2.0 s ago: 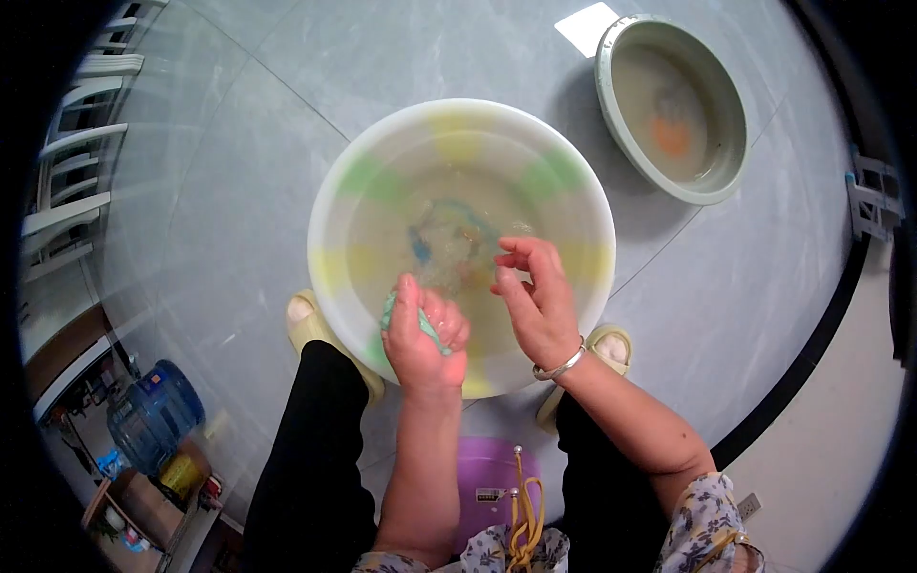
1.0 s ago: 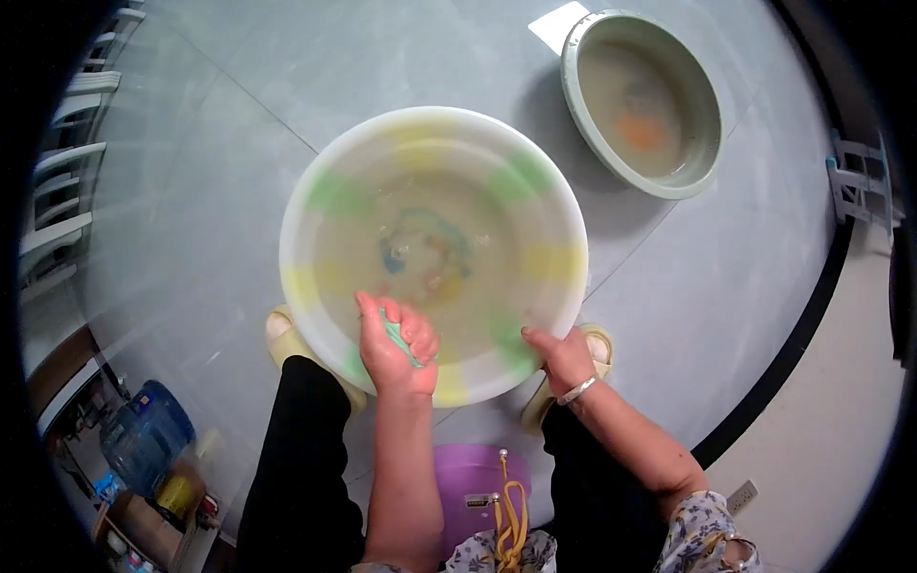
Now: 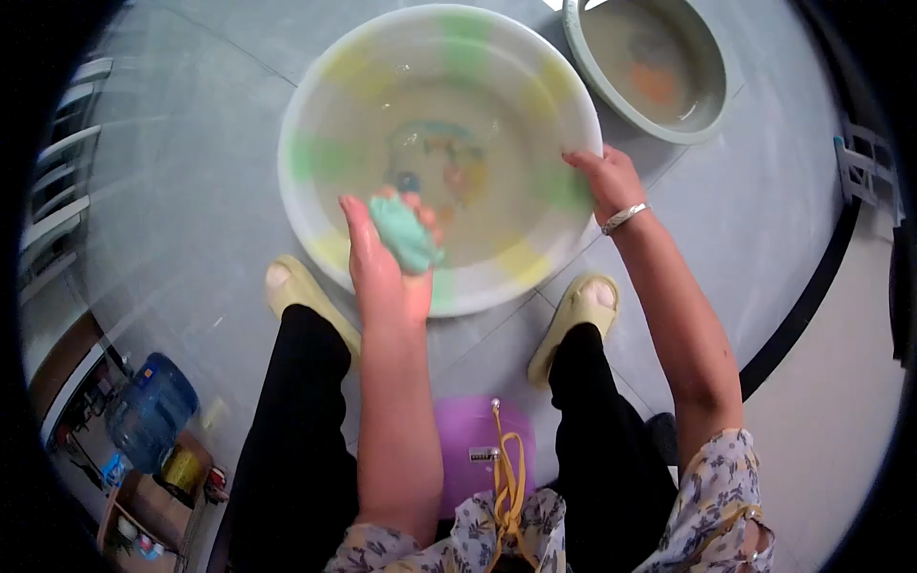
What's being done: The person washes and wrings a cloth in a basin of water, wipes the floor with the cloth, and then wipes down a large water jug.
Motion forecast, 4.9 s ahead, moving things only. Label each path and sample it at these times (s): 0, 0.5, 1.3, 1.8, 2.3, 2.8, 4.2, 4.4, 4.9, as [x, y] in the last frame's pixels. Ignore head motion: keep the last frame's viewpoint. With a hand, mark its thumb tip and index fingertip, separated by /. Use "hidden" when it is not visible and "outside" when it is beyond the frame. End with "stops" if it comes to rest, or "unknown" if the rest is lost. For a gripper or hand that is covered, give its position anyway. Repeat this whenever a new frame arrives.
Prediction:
light green cloth: [403, 233] [415, 60] [417, 238] [401, 255] [585, 123] [558, 172] [412, 226] [386, 216] [392, 213]
large white basin with green and yellow patches: [440, 159] [420, 114] stops
left hand: [350, 197]/[387, 196] [404, 53]/outside [320, 292]/[328, 240] [341, 199]/[381, 110] [429, 275]/[443, 204] [480, 328]/[505, 286] [424, 340]/[427, 302] [392, 336]/[387, 300] [339, 328]/[334, 288]
right hand: [567, 153]/[564, 154] [484, 158]/[459, 124] [535, 181]/[536, 187] [513, 169]/[482, 145] [662, 129]/[628, 89] [558, 163]/[564, 159] [421, 253]/[406, 228] [394, 242]/[382, 224] [400, 226]/[380, 206]

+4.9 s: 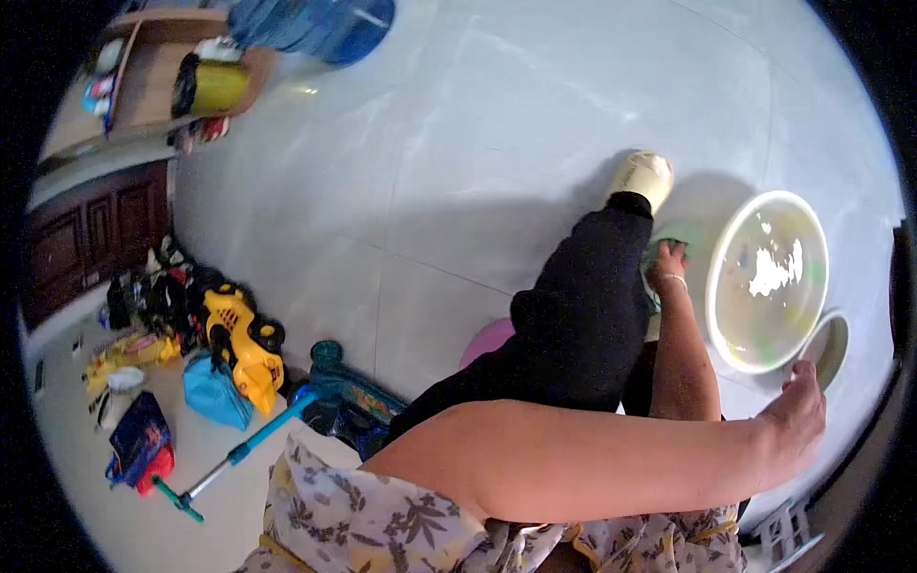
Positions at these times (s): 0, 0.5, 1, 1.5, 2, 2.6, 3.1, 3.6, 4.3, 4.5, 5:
light green cloth: [662, 255] [648, 256] [649, 264] [576, 187] [443, 173] [401, 160] [432, 161] [413, 200] [395, 245] [405, 302] [374, 180]
left hand: [794, 438]/[801, 411] [788, 420]/[799, 399] [526, 201]/[551, 166] [459, 217]/[448, 189] [442, 230]/[427, 209] [443, 220]/[432, 205] [444, 228]/[433, 212] [455, 221]/[445, 209] [402, 252]/[386, 237] [419, 310]/[396, 306] [385, 188]/[364, 175]
right hand: [654, 268]/[662, 239] [619, 285]/[633, 263] [628, 291]/[634, 268] [566, 215]/[564, 195] [436, 194]/[430, 182] [398, 175]/[387, 162] [435, 182]/[425, 170] [425, 210]/[417, 212] [438, 251]/[419, 249] [425, 289]/[417, 291] [397, 192]/[390, 175]

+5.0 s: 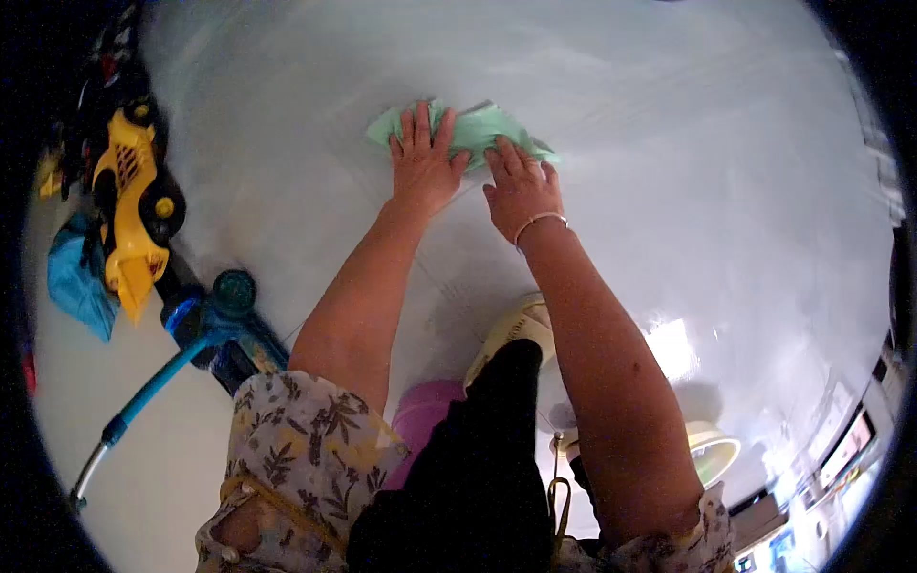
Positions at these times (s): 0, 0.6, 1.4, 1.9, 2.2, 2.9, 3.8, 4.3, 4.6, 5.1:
light green cloth: [463, 133] [587, 170] [536, 170] [503, 154] [462, 140] [596, 44] [422, 128] [500, 162] [521, 159] [547, 179]
left hand: [464, 153]/[451, 111] [563, 195]/[592, 156] [451, 155]/[500, 159] [429, 141]/[473, 148] [390, 132]/[429, 142] [506, 22]/[552, 25] [338, 159]/[385, 127] [411, 150]/[461, 139] [454, 142]/[509, 138] [508, 172]/[546, 170]
right hand: [489, 187]/[493, 149] [599, 230]/[611, 194] [547, 240]/[568, 212] [504, 235]/[521, 205] [455, 201]/[463, 178] [592, 79]/[622, 81] [428, 201]/[436, 173] [620, 231]/[625, 229] [623, 224]/[621, 223] [617, 214]/[613, 214]

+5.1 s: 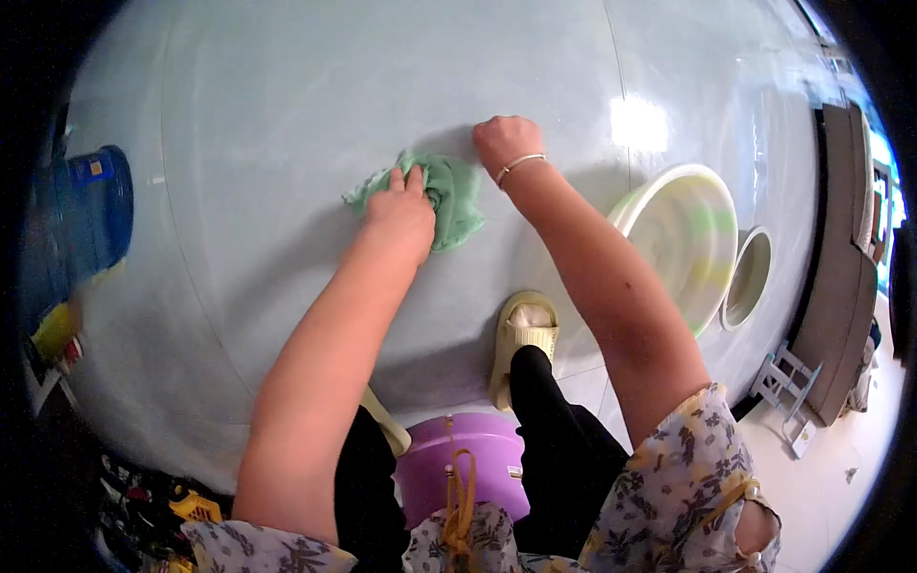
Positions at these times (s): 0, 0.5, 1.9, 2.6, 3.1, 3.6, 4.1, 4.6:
light green cloth: [427, 198] [431, 221] [448, 177] [309, 215] [432, 249] [261, 511] hidden outside
left hand: [402, 232]/[418, 193] [399, 259]/[413, 217] [387, 243]/[417, 211] [299, 282]/[256, 261] [284, 309]/[265, 273] [258, 559]/[189, 450] unknown
right hand: [493, 143]/[492, 146] [636, 256]/[637, 254] [460, 201]/[453, 172] [318, 269]/[303, 249] [458, 273]/[438, 261] [309, 527]/[252, 490] unknown

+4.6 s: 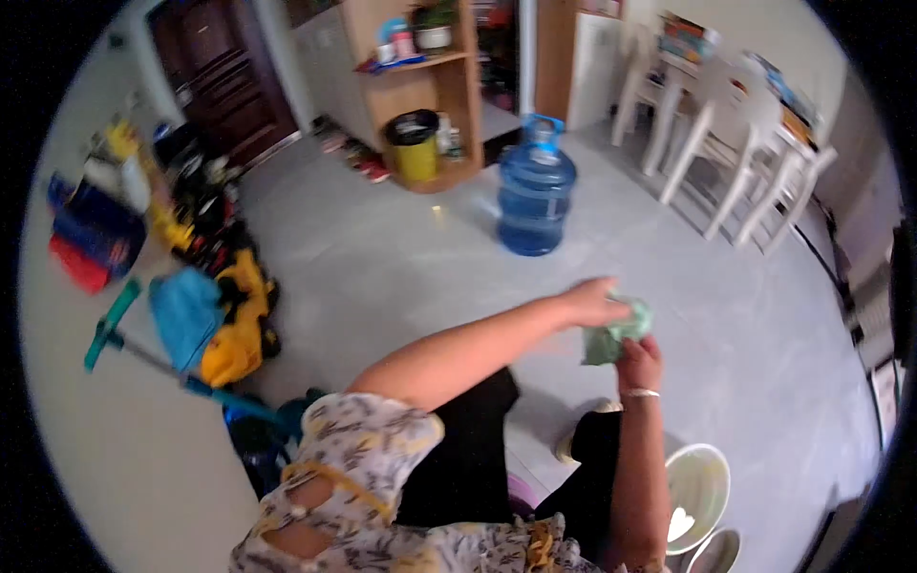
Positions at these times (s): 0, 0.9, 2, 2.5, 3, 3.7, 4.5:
light green cloth: [618, 331] [608, 282] [613, 295] [627, 293] [626, 285] [606, 301] [606, 219]
left hand: [630, 312]/[614, 289] [575, 250]/[567, 246] [597, 280]/[597, 284] [584, 273]/[585, 278] [587, 267]/[590, 274] [582, 279]/[579, 272] [569, 206]/[548, 183]
right hand: [625, 339]/[628, 325] [614, 287]/[612, 277] [620, 297]/[617, 287] [640, 282]/[638, 270] [650, 277]/[635, 269] [624, 307]/[610, 310] [612, 215]/[603, 218]

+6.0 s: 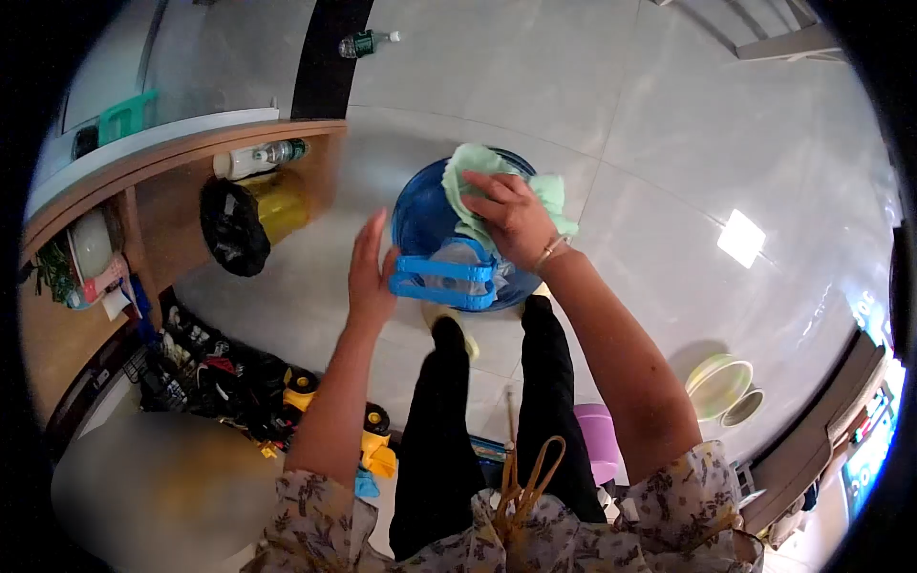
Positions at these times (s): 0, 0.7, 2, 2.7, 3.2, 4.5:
light green cloth: [502, 198] [469, 188] [475, 199] [470, 194] [456, 191] [476, 193]
left hand: [400, 248]/[382, 214] [415, 188]/[420, 179] [465, 187]/[482, 160] [453, 191]/[466, 162] [425, 208]/[424, 176] [454, 193]/[465, 161]
right hand: [491, 219]/[467, 201] [526, 207]/[515, 193] [496, 201]/[501, 169] [486, 189]/[492, 157] [449, 183]/[448, 156] [485, 187]/[492, 157]

